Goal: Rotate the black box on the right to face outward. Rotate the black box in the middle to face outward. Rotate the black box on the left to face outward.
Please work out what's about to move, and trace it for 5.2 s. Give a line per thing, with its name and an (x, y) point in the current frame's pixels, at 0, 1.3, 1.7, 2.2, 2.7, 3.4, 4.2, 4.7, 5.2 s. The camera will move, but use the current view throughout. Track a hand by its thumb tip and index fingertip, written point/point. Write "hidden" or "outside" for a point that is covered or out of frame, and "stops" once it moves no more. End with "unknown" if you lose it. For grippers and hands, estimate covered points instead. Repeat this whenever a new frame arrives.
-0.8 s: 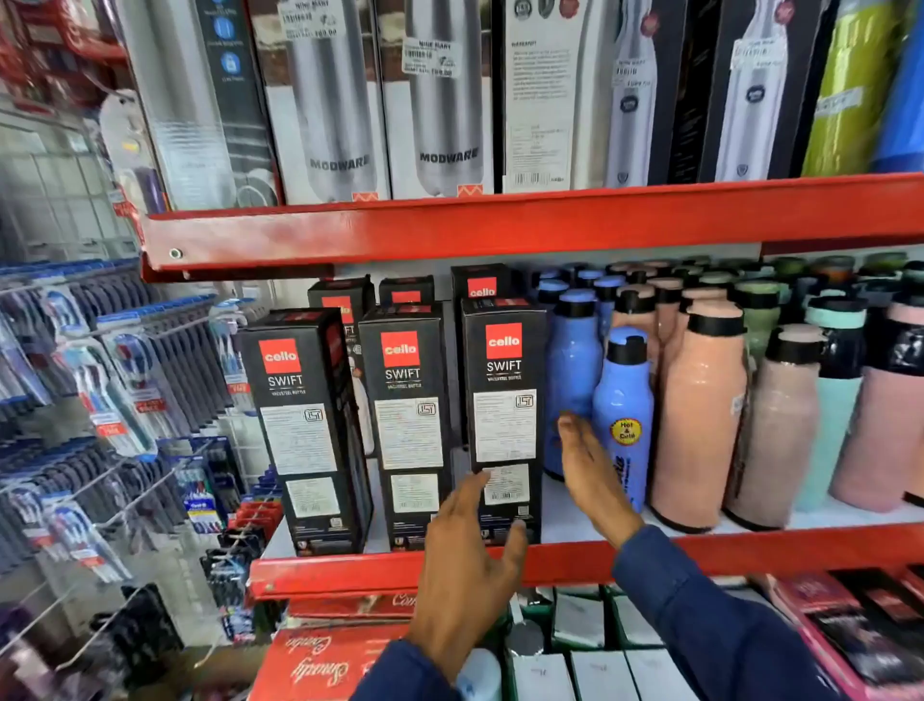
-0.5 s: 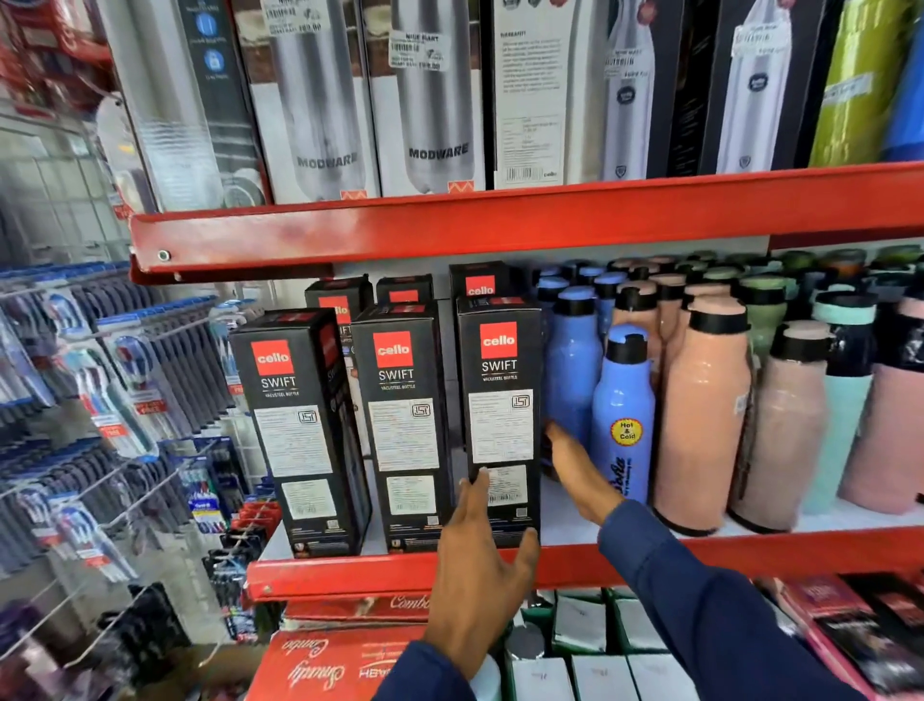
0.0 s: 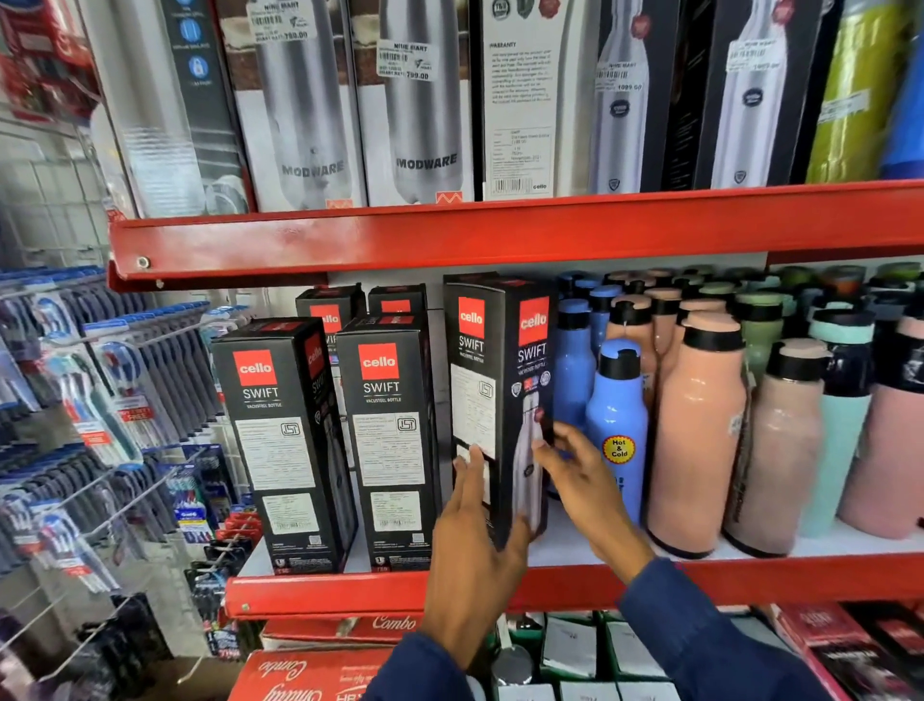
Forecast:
black Cello Swift bottle box: (500, 405) (504, 434) stops
black Cello Swift bottle box: (390, 444) (390, 444) (379, 443) (383, 422) (391, 431) (398, 441) stops
left hand: (525, 510)/(475, 437) (393, 516)/(354, 463) (423, 511)/(343, 455) (400, 512)/(337, 435) (373, 493)/(356, 438) (357, 510)/(351, 464) (298, 496)/(236, 454) (269, 497)/(281, 450) (288, 525)/(279, 493)
right hand: (536, 445)/(534, 428) (457, 505)/(445, 469) (435, 477)/(427, 443) (426, 479)/(441, 438) (419, 484)/(435, 453) (434, 500)/(441, 466) (320, 472)/(320, 437) (312, 488)/(321, 462) (326, 531)/(337, 495)

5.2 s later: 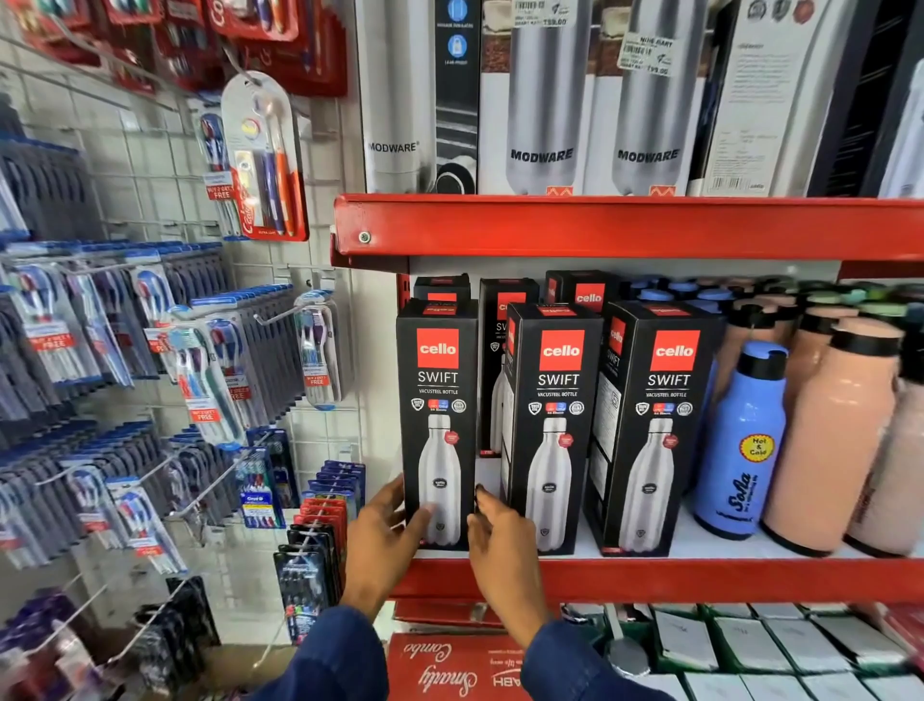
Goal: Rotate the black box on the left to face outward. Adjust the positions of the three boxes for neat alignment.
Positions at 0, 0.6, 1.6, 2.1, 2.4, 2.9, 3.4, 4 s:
left hand: (431, 509)/(420, 477) (417, 536)/(416, 531) (508, 535)/(501, 500) (537, 544)/(510, 493) (532, 547)/(502, 499) (526, 553)/(494, 505) (592, 542)/(596, 511) (644, 552)/(611, 496)
right hand: (471, 516)/(475, 482) (473, 545)/(469, 504) (588, 545)/(587, 512) (579, 542)/(584, 498) (582, 552)/(577, 505) (585, 549)/(576, 515) (695, 543)/(692, 525) (681, 552)/(660, 503)

